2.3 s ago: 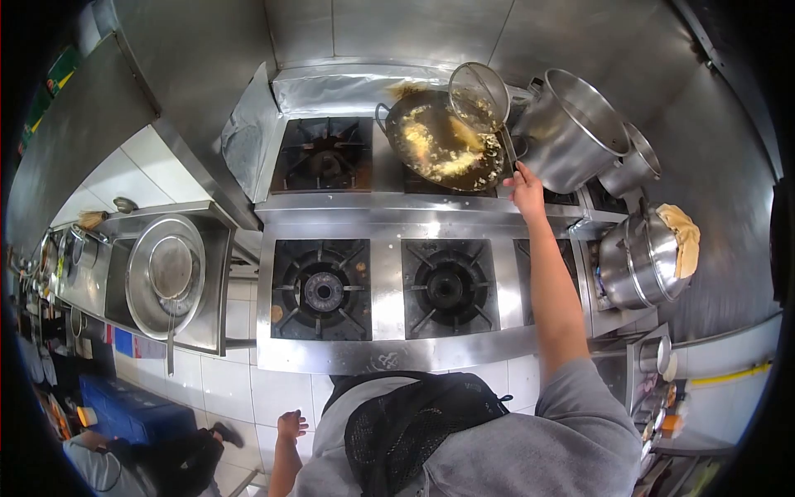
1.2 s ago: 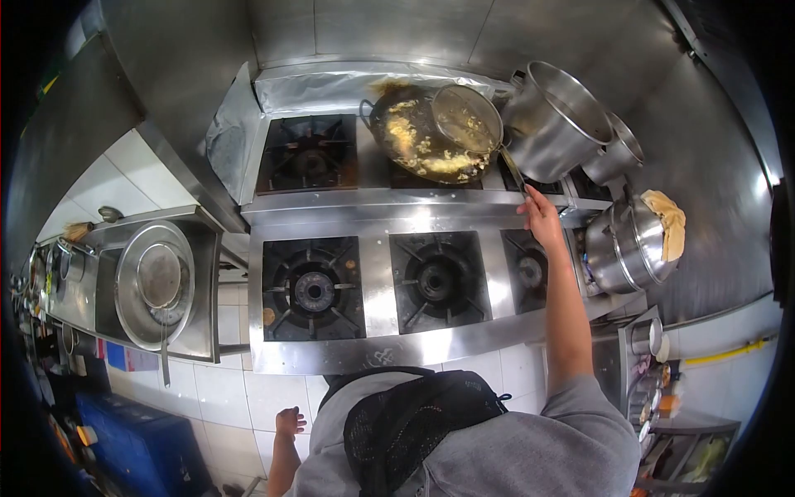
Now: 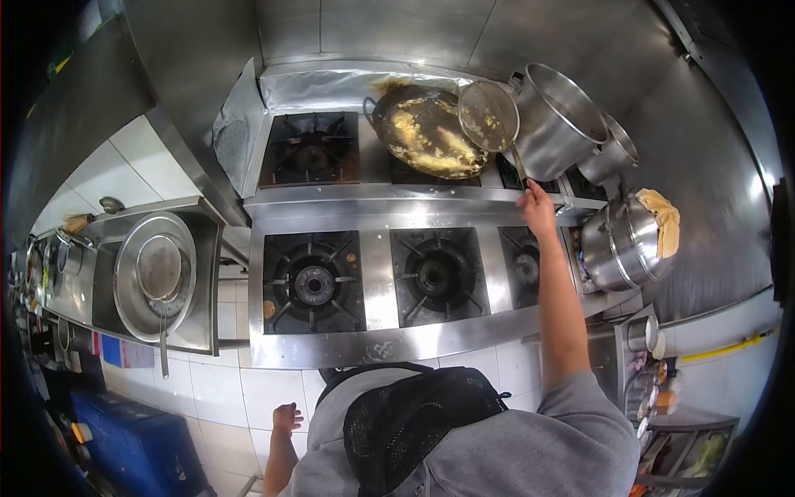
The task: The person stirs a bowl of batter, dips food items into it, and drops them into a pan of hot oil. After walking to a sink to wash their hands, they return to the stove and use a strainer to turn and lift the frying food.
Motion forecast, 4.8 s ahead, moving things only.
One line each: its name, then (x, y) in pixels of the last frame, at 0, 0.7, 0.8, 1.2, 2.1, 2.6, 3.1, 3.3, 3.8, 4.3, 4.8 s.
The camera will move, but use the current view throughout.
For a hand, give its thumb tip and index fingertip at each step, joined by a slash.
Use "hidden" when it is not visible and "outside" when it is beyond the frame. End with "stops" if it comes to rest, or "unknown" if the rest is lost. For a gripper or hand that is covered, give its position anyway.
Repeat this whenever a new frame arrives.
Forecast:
long-handled metal mesh strainer: (488, 117) (481, 112) (482, 111) (459, 131) (466, 133) (467, 113) (457, 107) (426, 114) (439, 125) (446, 92) (440, 119)
long battered food piece: (455, 143) (455, 143) (455, 143) (455, 143) (432, 137) (442, 135) (454, 139) stops
long battered food piece: (431, 160) (431, 160) (431, 160) (431, 160) (431, 160) (431, 160) (431, 160) (431, 160) (431, 160) (431, 160) (418, 141)
right hand: (527, 191)/(528, 181) (506, 175)/(502, 170) (505, 175)/(503, 169) (498, 189)/(494, 183) (504, 190)/(499, 187) (491, 188)/(494, 175) (492, 202)/(494, 187) (474, 207)/(473, 193) (473, 200)/(473, 188) (489, 162)/(489, 151) (488, 154)/(485, 140)

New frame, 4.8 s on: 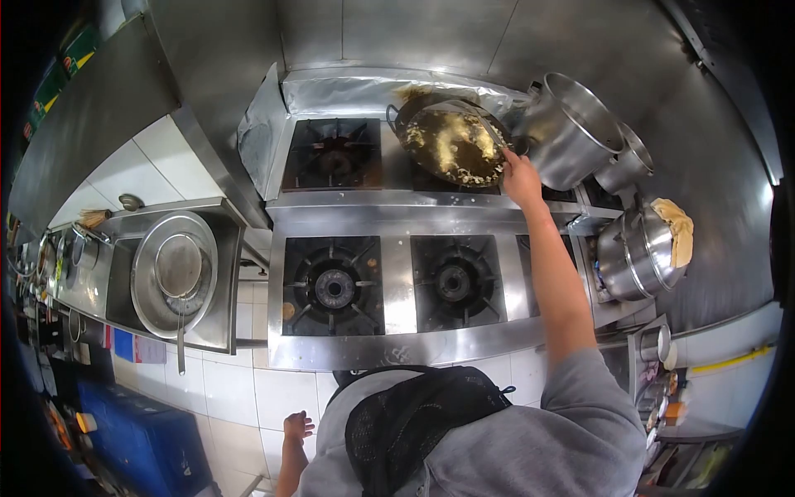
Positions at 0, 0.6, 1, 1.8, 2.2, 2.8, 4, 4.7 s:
long-handled metal mesh strainer: (462, 128) (496, 123) (498, 112) (506, 117) (493, 111) (452, 138) stops
left hand: (304, 413)/(306, 414) (300, 408)/(303, 411) (303, 412)/(306, 416) (302, 414)/(305, 417) (300, 406)/(303, 409) (303, 412)/(306, 414) (311, 429)/(316, 432) (368, 452)/(372, 453)
right hand: (508, 164)/(506, 150) (516, 188)/(518, 179) (522, 200)/(525, 188) (524, 202)/(527, 191) (514, 204)/(517, 192) (491, 211)/(490, 202) (490, 389)/(486, 388) (518, 192)/(506, 205)

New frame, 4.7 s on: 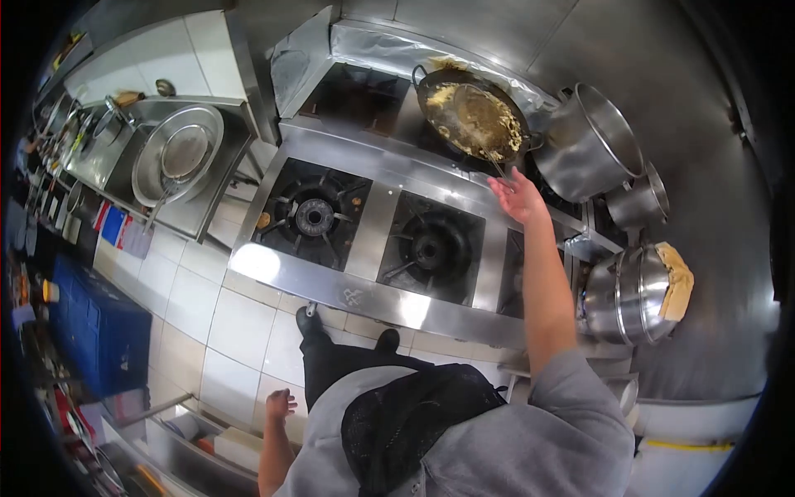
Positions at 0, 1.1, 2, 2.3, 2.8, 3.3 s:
long-handled metal mesh strainer: (478, 119) (478, 71) (511, 101) (514, 132) (520, 136) (509, 86)
left hand: (287, 390)/(291, 394) (300, 393)/(302, 397) (297, 384)/(299, 387) (296, 371)/(298, 375) (298, 379)/(299, 383) (298, 370)/(300, 373)
right hand: (514, 168)/(500, 179) (538, 121)/(536, 108) (609, 146)/(600, 131) (624, 156)/(614, 142) (627, 162)/(617, 147) (597, 144)/(593, 132)

